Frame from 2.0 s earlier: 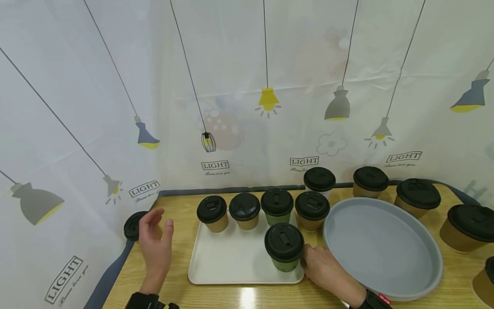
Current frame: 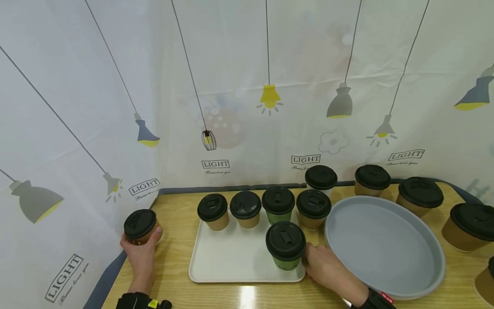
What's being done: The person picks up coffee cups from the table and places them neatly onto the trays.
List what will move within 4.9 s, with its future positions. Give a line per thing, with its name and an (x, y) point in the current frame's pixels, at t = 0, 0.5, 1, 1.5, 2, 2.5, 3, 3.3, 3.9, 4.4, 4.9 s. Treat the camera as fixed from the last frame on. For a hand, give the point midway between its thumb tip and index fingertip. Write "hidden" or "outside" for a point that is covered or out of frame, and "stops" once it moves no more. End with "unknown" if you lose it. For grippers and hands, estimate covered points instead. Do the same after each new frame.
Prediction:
brown paper coffee cup with black lid: (143, 227) (141, 228) (143, 223) (175, 227) (218, 238) (243, 246) (244, 244) (244, 244) (224, 235) stops
white rectangular tray: (246, 249) (246, 249) (246, 249) (246, 249) (246, 249) (246, 249) (246, 249) (246, 248) (228, 237) stops
left hand: (148, 224) (146, 223) (151, 217) (184, 224) (222, 232) (245, 239) (232, 245) (197, 239) (185, 236) stops
right hand: (300, 251) (301, 251) (300, 252) (300, 251) (301, 251) (301, 252) (299, 253) (300, 254) (285, 246) (304, 251) (316, 240)

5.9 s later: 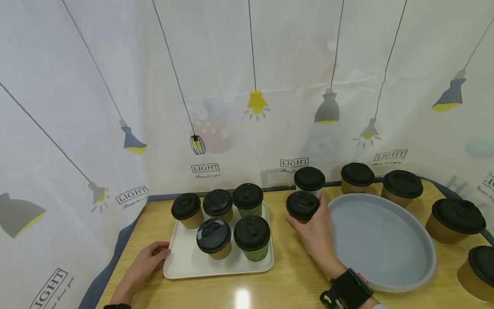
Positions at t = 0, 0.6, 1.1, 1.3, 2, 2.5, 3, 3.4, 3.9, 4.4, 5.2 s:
brown paper coffee cup with black lid: (303, 209) (301, 209) (308, 219) (311, 229) (305, 261) stops
left hand: (175, 242) (175, 242) (175, 241) (175, 242) (175, 241) (175, 242) (165, 239) (232, 265) (285, 268) (296, 259) (302, 258)
right hand: (303, 203) (302, 202) (307, 211) (310, 221) (302, 253) (299, 256) (316, 243) (339, 224) stops

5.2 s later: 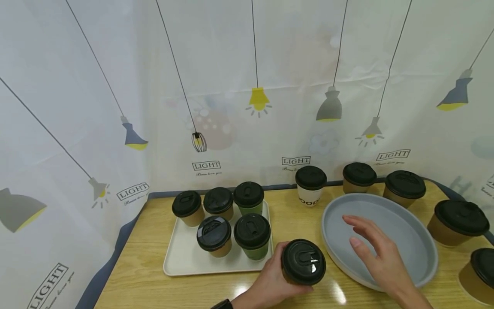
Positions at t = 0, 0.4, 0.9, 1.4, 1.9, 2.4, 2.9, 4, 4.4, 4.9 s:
brown paper coffee cup with black lid: (215, 237) (215, 237) (215, 237) (215, 237) (215, 237) (215, 237) (215, 237) (215, 237) (215, 237) (198, 234)
white rectangular tray: (218, 239) (218, 239) (218, 239) (218, 239) (218, 239) (218, 239) (218, 239) (218, 239) (218, 238) (202, 236)
brown paper coffee cup with black lid: (303, 264) (289, 263) (242, 252) (187, 221) (163, 223) (171, 234) (178, 240) (178, 239) (178, 239) (161, 239)
left hand: (302, 258) (288, 256) (248, 247) (196, 219) (173, 216) (180, 230) (185, 236) (169, 243) (171, 248) (157, 248)
right hand: (342, 223) (337, 223) (337, 222) (337, 222) (340, 219) (340, 220) (341, 220) (283, 238) (271, 251) (256, 248)

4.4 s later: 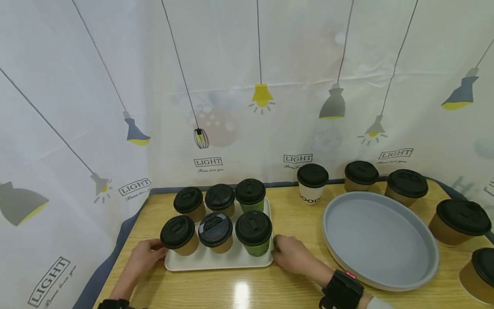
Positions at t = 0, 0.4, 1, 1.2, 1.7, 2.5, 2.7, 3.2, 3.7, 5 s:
brown paper coffee cup with black lid: (216, 233) (200, 231) (179, 225) stops
white rectangular tray: (220, 234) (203, 232) (185, 228) stops
brown paper coffee cup with black lid: (180, 235) (163, 235) (145, 230) stops
round gray-blue tray: (381, 241) (381, 241) (381, 241) (381, 241) (381, 241) (381, 241) (381, 241) (381, 241) (380, 239) (320, 247)
left hand: (172, 244) (158, 243) unknown
right hand: (272, 248) (257, 245) (238, 239) (245, 234) (297, 225) (328, 246) (330, 248) (337, 245) (350, 240) (362, 232)

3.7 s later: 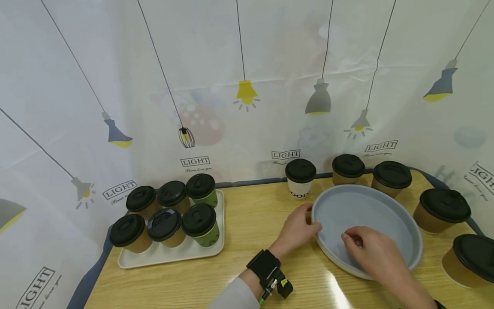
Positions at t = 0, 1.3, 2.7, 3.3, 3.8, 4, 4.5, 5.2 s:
round gray-blue tray: (367, 232) (309, 242) stops
white lettered coffee cup with black lid: (300, 179) (300, 179) (299, 176) (298, 174) (305, 168) (303, 170) (287, 188) (311, 195)
left hand: (313, 211) (264, 222) (261, 218) stops
right hand: (338, 234) (350, 225) (302, 175) (299, 172) (304, 165) (302, 167) (287, 182) (311, 188)

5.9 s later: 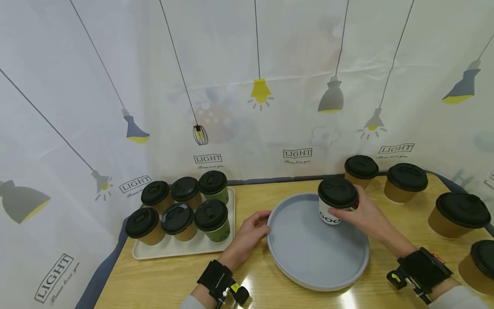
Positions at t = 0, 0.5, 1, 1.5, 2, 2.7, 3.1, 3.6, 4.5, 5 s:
white lettered coffee cup with black lid: (335, 201) (335, 203) (331, 202) (324, 198) (314, 196) (303, 197) stops
right hand: (335, 195) (335, 197) (354, 196) (361, 201) (361, 201) (363, 191) (360, 180) (360, 175) (355, 177) (354, 182)

